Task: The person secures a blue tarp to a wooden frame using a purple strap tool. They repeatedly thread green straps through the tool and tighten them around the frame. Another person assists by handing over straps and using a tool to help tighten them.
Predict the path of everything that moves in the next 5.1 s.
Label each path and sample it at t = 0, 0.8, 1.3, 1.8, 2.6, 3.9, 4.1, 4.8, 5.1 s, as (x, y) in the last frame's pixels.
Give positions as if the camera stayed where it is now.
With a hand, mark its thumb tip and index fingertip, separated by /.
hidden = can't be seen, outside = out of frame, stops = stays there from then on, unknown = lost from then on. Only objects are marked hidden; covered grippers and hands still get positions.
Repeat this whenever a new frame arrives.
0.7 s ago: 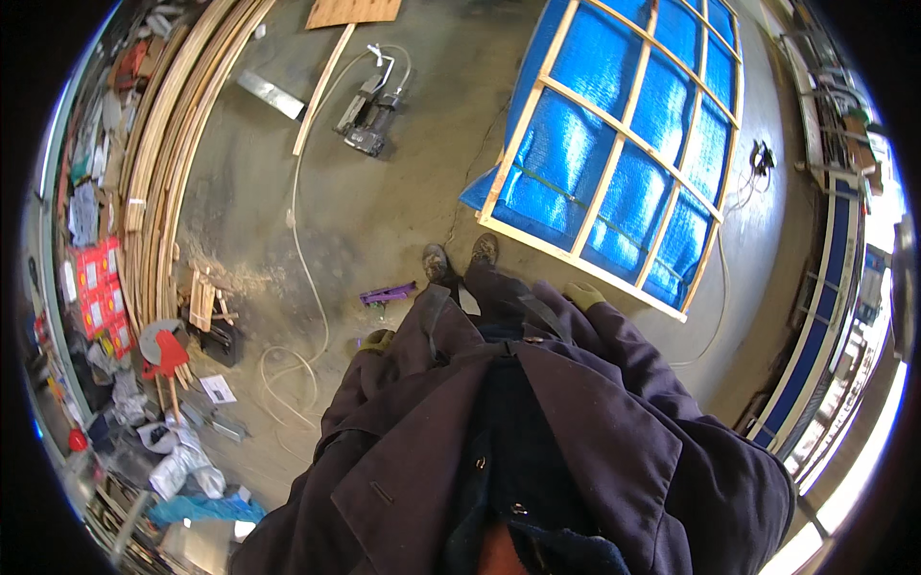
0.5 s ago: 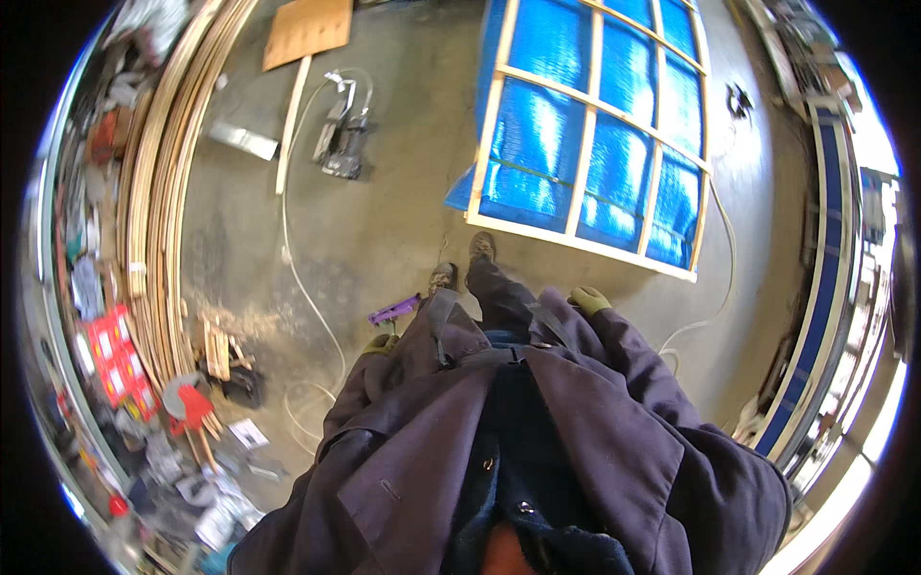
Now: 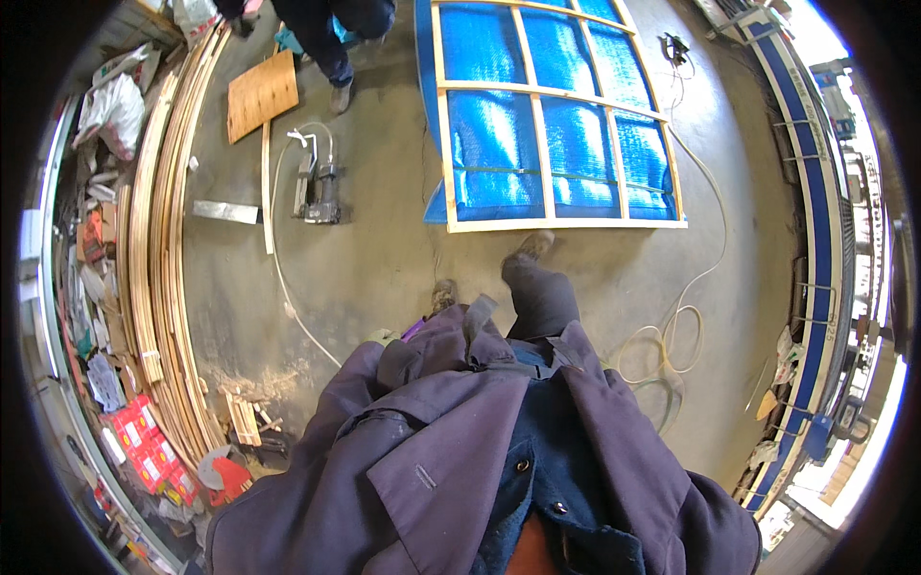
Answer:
left hand: (400, 331)/(396, 334) (438, 354)/(431, 355) (483, 364)/(474, 365) (483, 369)/(473, 370) (396, 362)/(395, 362) (254, 164)/(250, 182) (238, 107)/(230, 126) outside outside
right hand: (562, 343)/(560, 348) (600, 273)/(595, 276) (625, 298)/(622, 297) (612, 281)/(609, 277) (535, 242)/(533, 237) (431, 85)/(439, 91) (412, 46)/(427, 55) outside outside

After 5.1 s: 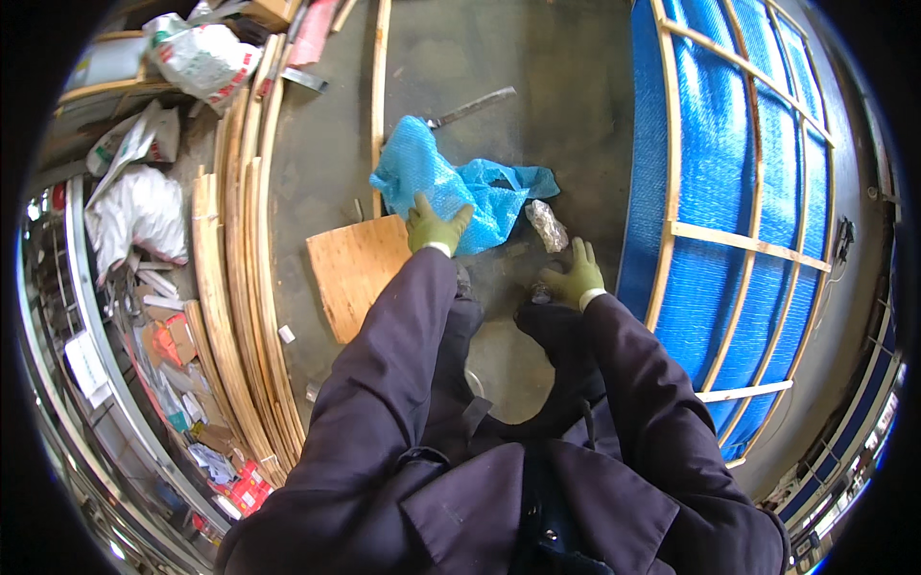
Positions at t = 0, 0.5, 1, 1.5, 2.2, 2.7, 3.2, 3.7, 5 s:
crumpled light blue bubble wrap: (449, 191) (458, 199) (440, 212) (434, 213) (430, 155) (308, 68) (308, 39) (371, 22) (327, 96)
crumpled clear plastic wad: (547, 226) (543, 213) (481, 200) (462, 209) (457, 188) (449, 172) (426, 129) (468, 99) (344, 96)
left hand: (471, 208)/(416, 194) (445, 166)/(411, 144) (406, 186)/(378, 169) (402, 200)/(410, 203) (416, 177)/(384, 153) (135, 241)/(134, 134) (174, 163)/(157, 76) (289, 122)/(252, 45) (328, 129)/(316, 110)
right hand: (545, 274)/(579, 236) (529, 213)/(551, 200) (491, 182)/(472, 191) (467, 181)/(445, 197) (455, 148)/(430, 155) (391, 74)/(381, 100) (433, 17)/(390, 33) (490, 29)/(443, 28) (321, 75)/(327, 90)

